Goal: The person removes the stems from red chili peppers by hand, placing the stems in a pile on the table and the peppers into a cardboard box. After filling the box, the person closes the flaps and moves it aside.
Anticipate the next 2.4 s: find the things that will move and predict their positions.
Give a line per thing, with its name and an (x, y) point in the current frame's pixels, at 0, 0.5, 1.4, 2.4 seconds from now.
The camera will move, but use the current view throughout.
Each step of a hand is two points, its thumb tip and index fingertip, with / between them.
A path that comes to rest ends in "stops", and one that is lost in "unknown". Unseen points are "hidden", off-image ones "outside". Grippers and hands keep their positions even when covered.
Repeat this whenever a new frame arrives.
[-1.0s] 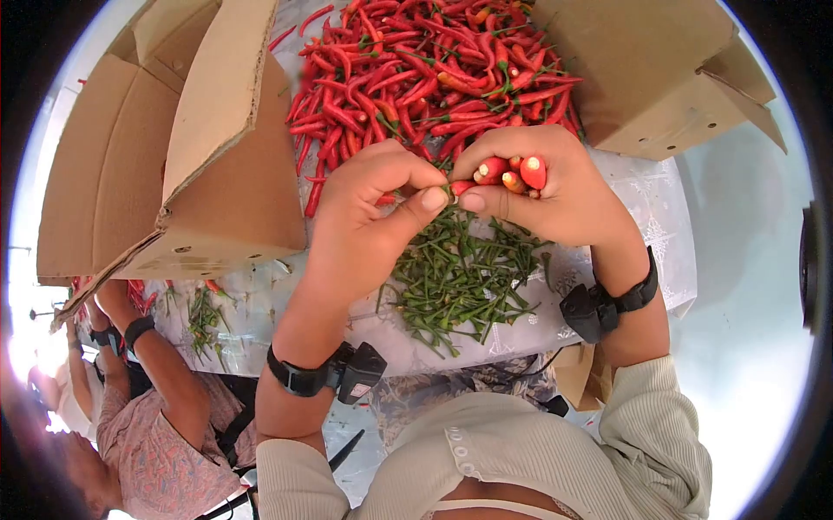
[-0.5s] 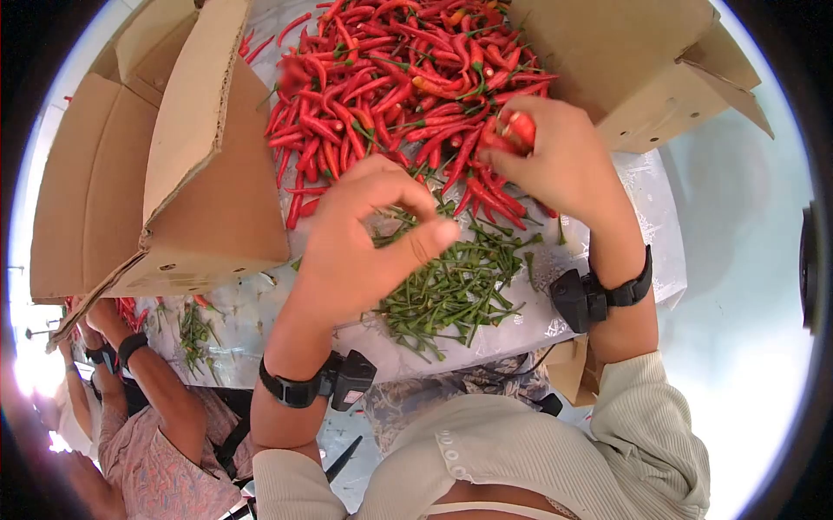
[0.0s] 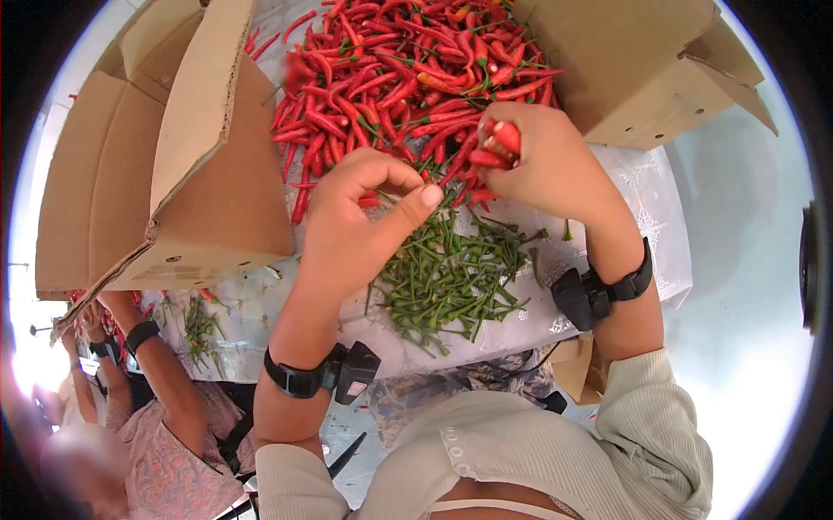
bunch of red chili peppers: (500, 144) (511, 142) (481, 177) (475, 182)
red chili pepper: hidden (443, 135) (448, 187) hidden
left hand: (434, 198)/(417, 193) (414, 172)/(408, 156) (421, 183)/(417, 181) (430, 185)/(410, 208)
right hand: (493, 167)/(500, 144) (478, 105)/(475, 105) (443, 207)/(462, 172) (486, 185)/(474, 163)

